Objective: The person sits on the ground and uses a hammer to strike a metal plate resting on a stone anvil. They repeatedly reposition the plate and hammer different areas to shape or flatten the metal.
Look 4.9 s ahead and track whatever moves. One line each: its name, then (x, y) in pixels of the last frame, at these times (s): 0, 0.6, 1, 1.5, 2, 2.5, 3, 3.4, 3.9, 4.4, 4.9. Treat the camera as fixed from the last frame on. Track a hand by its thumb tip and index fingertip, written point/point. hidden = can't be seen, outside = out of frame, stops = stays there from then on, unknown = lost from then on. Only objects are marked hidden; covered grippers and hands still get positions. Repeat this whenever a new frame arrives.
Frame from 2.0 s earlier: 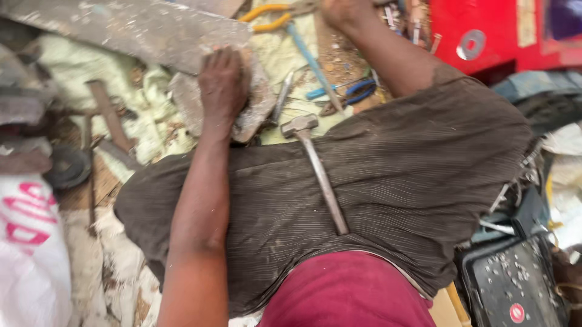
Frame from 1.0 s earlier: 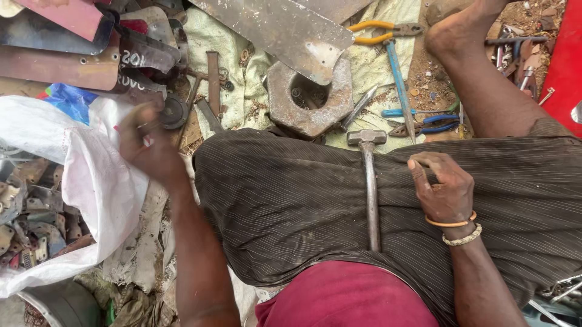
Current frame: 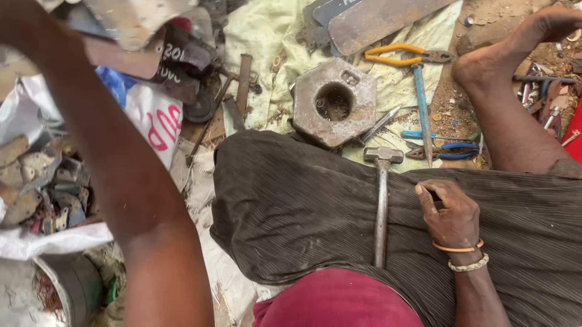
small steel sledge hammer: (382, 200) (382, 200) (382, 200) (382, 200) (382, 200) (382, 200) (393, 194) (392, 188) (410, 161) (385, 135) (544, 135)
brownish metal fan blade with notched end: (387, 18) (386, 12) outside (358, 56) (304, 55) (312, 77) (310, 87) (312, 81) (314, 90) (317, 94) (320, 94)
grey paint-flecked metal fan blade: (132, 14) outside outside outside hidden hidden hidden hidden hidden hidden hidden
left hand: outside (350, 61)/(339, 25) (332, 11)/(331, 17) (198, 39)/(197, 32) (282, 75)/(279, 85) (279, 69)/(275, 69) (293, 74)/(271, 68) (289, 71)/(280, 68) (301, 76)/(291, 72) (304, 75)/(295, 74) (308, 74)/(296, 70)
right hand: (417, 187)/(421, 183) (405, 188)/(408, 184) (408, 191)/(409, 188) (405, 196)/(407, 192) (403, 190)/(404, 186) (394, 189)/(396, 186) (380, 195)/(383, 187) (379, 186)/(379, 183) (400, 172)/(400, 172) (387, 156)/(396, 160) (394, 137)/(407, 137)

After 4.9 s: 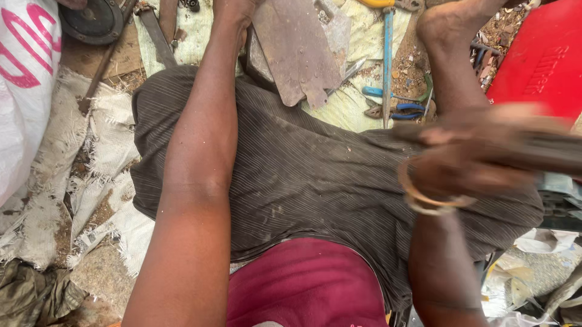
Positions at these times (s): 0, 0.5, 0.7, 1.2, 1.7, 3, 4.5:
small steel sledge hammer: (527, 150) (540, 157) (339, 107) (337, 115) (381, 108) (357, 109) (478, 113)
brownish metal fan blade with notched end: (291, 41) (292, 44) (288, 33) (288, 49) (291, 51) (301, 42) (304, 41)
left hand: (266, 3)/outside (265, 3)/outside (264, 1)/outside (262, 6)/outside (262, 2)/outside outside (267, 1)/(253, 9)
right hand: (380, 119)/(392, 122) (429, 116)/(439, 117) (336, 143)/(346, 146) (335, 143)/(346, 142) (343, 140)/(353, 143) (352, 129)/(361, 142) (371, 116)/(374, 132)

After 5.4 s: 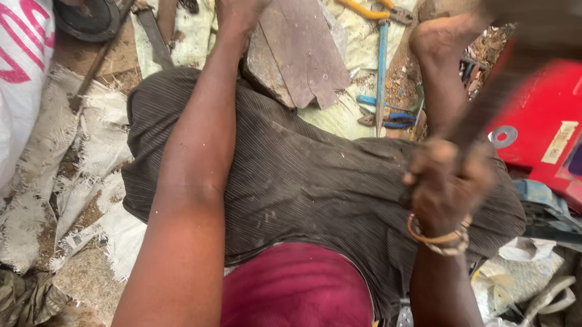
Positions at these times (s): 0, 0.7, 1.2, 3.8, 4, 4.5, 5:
small steel sledge hammer: (486, 104) (373, 146) (383, 136) (510, 162) (336, 112) (382, 105) (380, 102)
brownish metal fan blade with notched end: (302, 44) (297, 49) (299, 64) (299, 63) (295, 54) (288, 63) (289, 62)
left hand: (266, 3)/(255, 4) (258, 7)/(245, 7) (260, 12)/(250, 11) outside/(249, 7) outside/(248, 2) outside unknown
right hand: (417, 143)/(415, 154) (362, 156)/(359, 172) (371, 160)/(368, 174) (465, 174)/(434, 158) (356, 136)/(356, 152) (385, 104)/(369, 124) (354, 113)/(348, 96)

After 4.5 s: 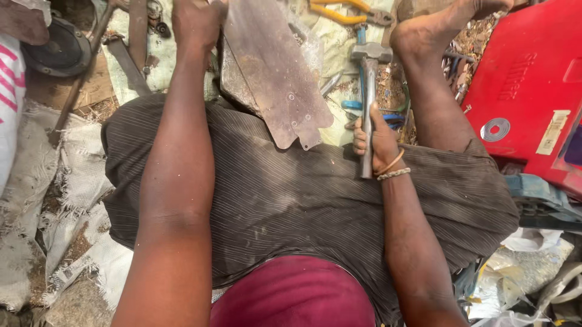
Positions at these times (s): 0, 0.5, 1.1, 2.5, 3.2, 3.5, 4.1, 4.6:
small steel sledge hammer: (369, 104) (353, 103) stops
brownish metal fan blade with notched end: (271, 65) (272, 63) (273, 60) (283, 11) (212, 34) (291, 41) (303, 23) (288, 5)
pointed steel punch: (329, 85) (329, 85) (332, 91) outside (132, 35) (232, 10) outside outside
right hand: (374, 100)/(359, 122) (343, 111)/(335, 95) (342, 118)/(337, 117) (337, 13)/(334, 20) (477, 262)/(470, 257) (476, 244)/(482, 248) (335, 111)/(313, 90) (283, 95)/(297, 45)

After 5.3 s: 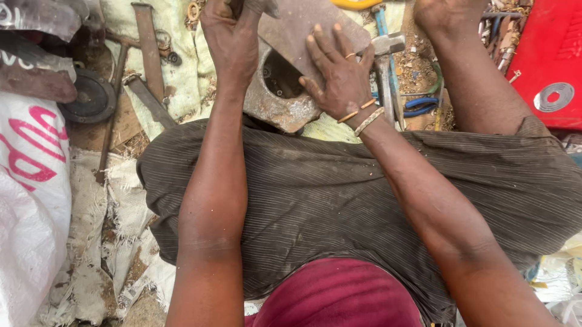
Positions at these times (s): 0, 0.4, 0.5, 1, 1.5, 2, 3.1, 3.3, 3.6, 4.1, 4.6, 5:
small steel sledge hammer: (384, 86) (384, 86) (384, 86) (384, 86) (387, 99) (387, 107) (424, 45) (576, 20) outside outside outside outside
brownish metal fan blade with notched end: (298, 29) (306, 28) (308, 30) (292, 62) stops
pointed steel punch: (259, 6) (269, 2) (269, 3) (282, 1) outside (294, 0) outside outside outside outside (315, 7) (321, 6)
left hand: outside/(265, 9) (290, 9)/(288, 8) (286, 7)/(285, 7) (304, 12)/(301, 1) (310, 11)/outside (312, 11)/outside (332, 13)/outside (330, 18)/outside (333, 14)/outside (326, 12)/outside (332, 31)/outside (323, 25)/(316, 12)
right hand: (299, 87)/(308, 42) (291, 86)/(299, 39) (297, 91)/(307, 44) (317, 86)/(340, 47) (375, 118)/(394, 100) (384, 102)/(369, 97) (402, 77)/(405, 78) (441, 67)/(443, 76) outside outside outside (513, 8)/(508, 8)

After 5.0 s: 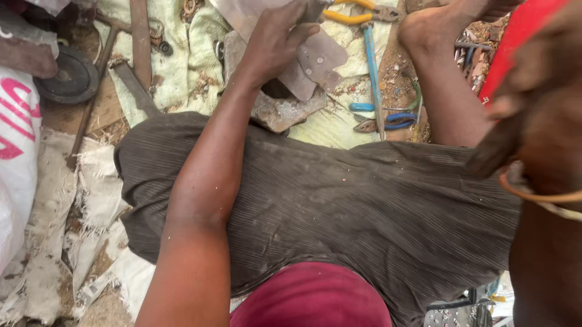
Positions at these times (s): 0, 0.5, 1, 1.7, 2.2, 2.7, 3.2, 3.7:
small steel sledge hammer: (537, 91) (530, 44) (410, 82) (342, 171) stops
brownish metal fan blade with notched end: (305, 55) (305, 55) (305, 55) (305, 55) (284, 27) (225, 2) (238, 3) (235, 6)
pointed steel punch: (312, 11) (310, 8) outside (251, 12) outside (268, 1) (304, 5) (305, 6)
left hand: (313, 28)/(307, 16) (311, 33)/(311, 12) (294, 8)/(292, 8) outside outside/(211, 9) outside/(282, 1) (318, 12)/outside (319, 15)/(313, 2)
right hand: (482, 23)/(478, 23) (429, 51)/(427, 80) (389, 112)/(384, 128) (340, 85)/(342, 81) (361, 92)/(361, 79) (308, 61)/(321, 39) (305, 68)/(313, 41) (302, 70)/(312, 42)

